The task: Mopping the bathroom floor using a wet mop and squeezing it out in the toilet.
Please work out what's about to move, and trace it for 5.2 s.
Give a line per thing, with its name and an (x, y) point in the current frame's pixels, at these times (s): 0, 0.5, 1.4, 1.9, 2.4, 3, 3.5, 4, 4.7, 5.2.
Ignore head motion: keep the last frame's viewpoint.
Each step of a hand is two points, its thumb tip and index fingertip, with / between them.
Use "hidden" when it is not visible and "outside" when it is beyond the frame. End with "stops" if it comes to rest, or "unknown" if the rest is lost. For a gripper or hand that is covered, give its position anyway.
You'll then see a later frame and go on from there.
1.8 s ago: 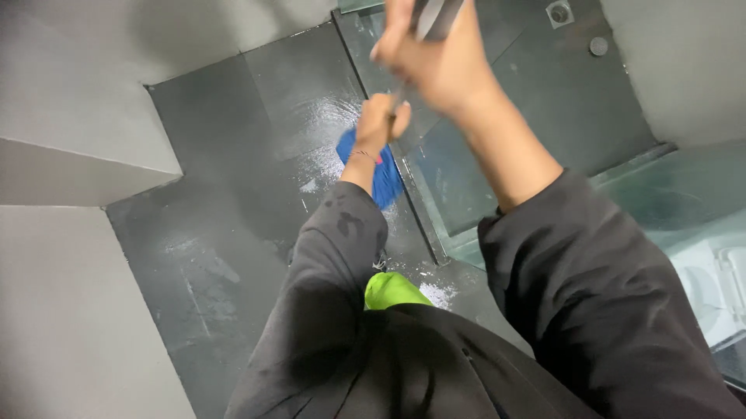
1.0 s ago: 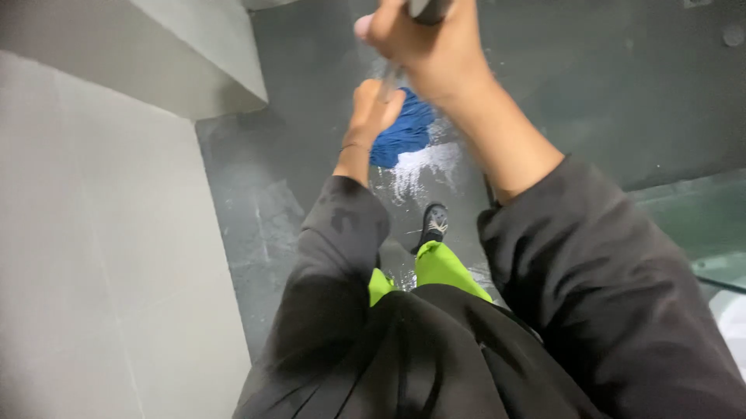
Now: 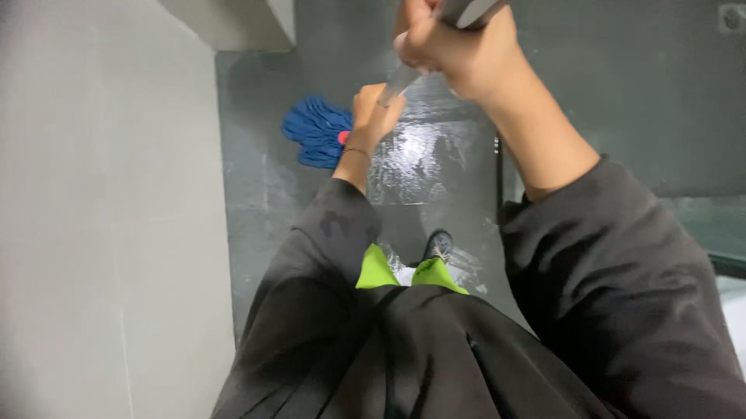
blue string mop with grey handle: (336, 135) (525, 135) (558, 188) (553, 166) (482, 190) (376, 212) (311, 246) (441, 248) (441, 257) (289, 250)
left hand: (401, 92)/(395, 97) (568, 114)/(557, 92) (576, 128)/(560, 132) (561, 132)/(546, 129) (485, 139)/(468, 141) (390, 171)/(385, 167) (372, 189)/(365, 188) (499, 203)/(489, 200) (462, 192)/(449, 194) (310, 188)/(309, 192)
right hand: (409, 36)/(442, 51) (605, 76)/(654, 88) (713, 33)/(703, 50) (670, 64)/(693, 66) (520, 99)/(544, 107) (395, 211)/(425, 210) (347, 277)/(378, 270) (512, 269)/(544, 284) (491, 191)/(514, 217) (247, 226)/(271, 222)

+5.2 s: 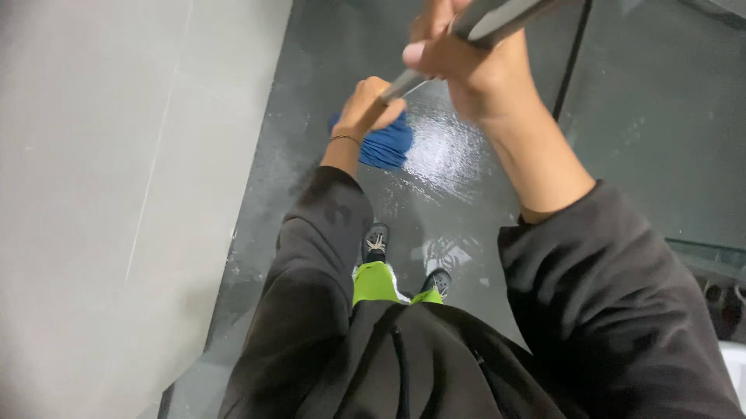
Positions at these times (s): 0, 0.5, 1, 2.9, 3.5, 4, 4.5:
blue string mop with grey handle: (380, 140) (372, 112) (353, 139) (541, 247) (629, 277) outside outside
left hand: (397, 103)/(392, 108) (418, 106)/(409, 107) (414, 118)/(398, 125) (622, 227)/(615, 208) (603, 247)/(582, 245) outside outside
right hand: (417, 52)/(445, 55) (451, 64)/(489, 74) (377, 36)/(405, 43) (688, 162)/(696, 173) (573, 250)/(579, 246) outside outside

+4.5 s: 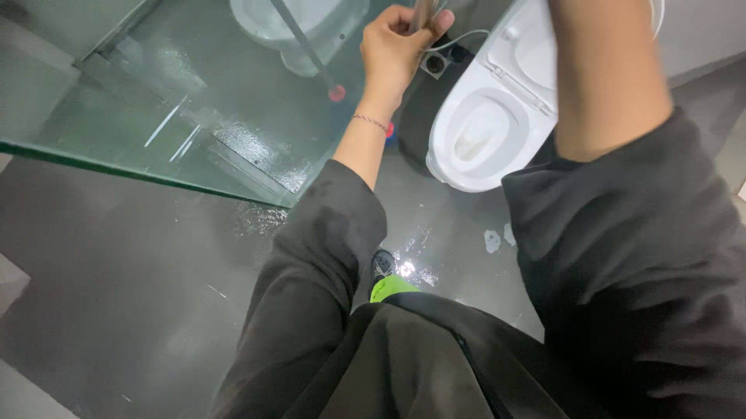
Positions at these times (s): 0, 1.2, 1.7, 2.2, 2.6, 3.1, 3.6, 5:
blue string mop with grey handle: (389, 130) (297, 283) (259, 355) (320, 330) (396, 185) (463, 252) (462, 200) (533, 125)
left hand: (448, 20)/(418, 31) (322, 217)/(314, 212) (269, 269)/(265, 276) (318, 246)/(309, 244) (408, 187)/(397, 186) (521, 141)/(501, 148) (500, 145)/(485, 178) (514, 101)/(532, 149)
right hand: outside/(419, 7) (230, 263)/(272, 258) (135, 383)/(174, 358) (153, 332)/(191, 289) (408, 208)/(403, 193) (453, 176)/(452, 164) (468, 176)/(454, 174) (518, 158)/(502, 160)

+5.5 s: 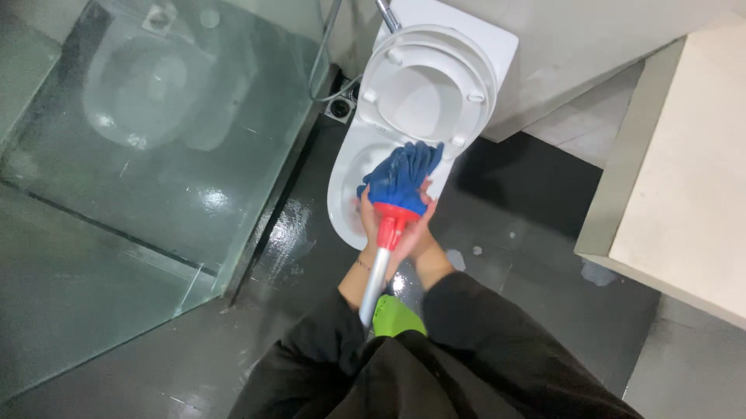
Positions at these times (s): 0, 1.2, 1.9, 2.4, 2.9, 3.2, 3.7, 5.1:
blue string mop with grey handle: (397, 200) (382, 190) (393, 200) (381, 200) (387, 195) (397, 203) (405, 198) (400, 195)
left hand: (371, 184)/(420, 177) (360, 187)/(400, 178) (398, 210)/(383, 189) (390, 218)/(355, 184) (356, 177)/(404, 168) (397, 209)/(372, 162) (449, 237)/(442, 215) (431, 225)/(427, 193)
right hand: (443, 201)/(415, 186) (413, 155)/(412, 132) (362, 147)/(362, 133) (346, 151)/(361, 124) (381, 152)/(386, 145) (415, 145)/(410, 155) (368, 181)/(369, 183) (369, 163)/(371, 166)

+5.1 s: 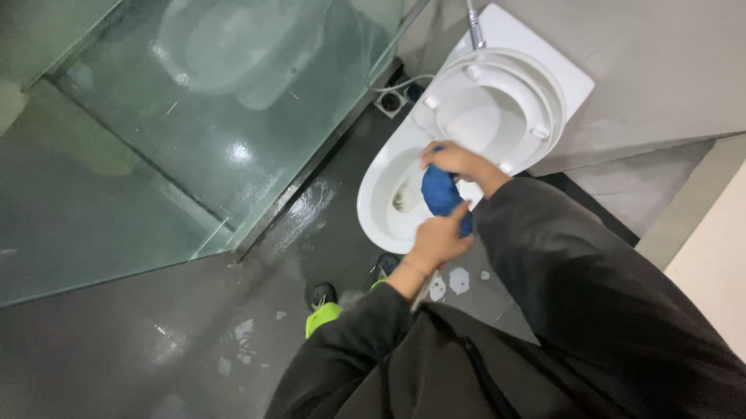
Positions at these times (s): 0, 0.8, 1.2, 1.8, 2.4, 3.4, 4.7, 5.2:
blue string mop with grey handle: (444, 198) (370, 252) (346, 314) (391, 414) outside outside outside outside
left hand: (468, 236)/(472, 204) (385, 252)/(378, 271) (358, 319)/(338, 302) (386, 373)/(386, 356) outside outside (598, 385)/(583, 377) outside
right hand: (421, 159)/(421, 162) (428, 222)/(435, 223) (374, 290)/(371, 278) outside outside outside outside outside

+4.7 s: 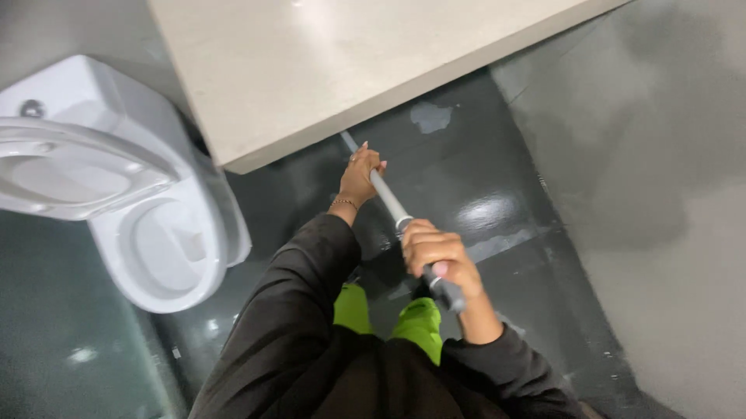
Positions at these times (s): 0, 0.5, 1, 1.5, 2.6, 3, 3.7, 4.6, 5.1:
blue string mop with grey handle: (368, 168) (501, 114) (504, 100) (414, 131) (578, 67) (474, 128) (359, 193) (634, 212) (383, 250)
left hand: (385, 163)/(375, 171) (494, 134)/(488, 127) (535, 144)/(515, 144) (430, 149)/(420, 156) (589, 155)/(577, 151) (574, 196)/(566, 189) (432, 199)/(424, 202) (674, 253)/(664, 243) (480, 246)/(470, 242)
right hand: (443, 271)/(423, 273) (591, 240)/(532, 233) outside/(653, 241) (594, 207)/(548, 219) outside outside (729, 287)/(611, 272) outside outside/(712, 331)

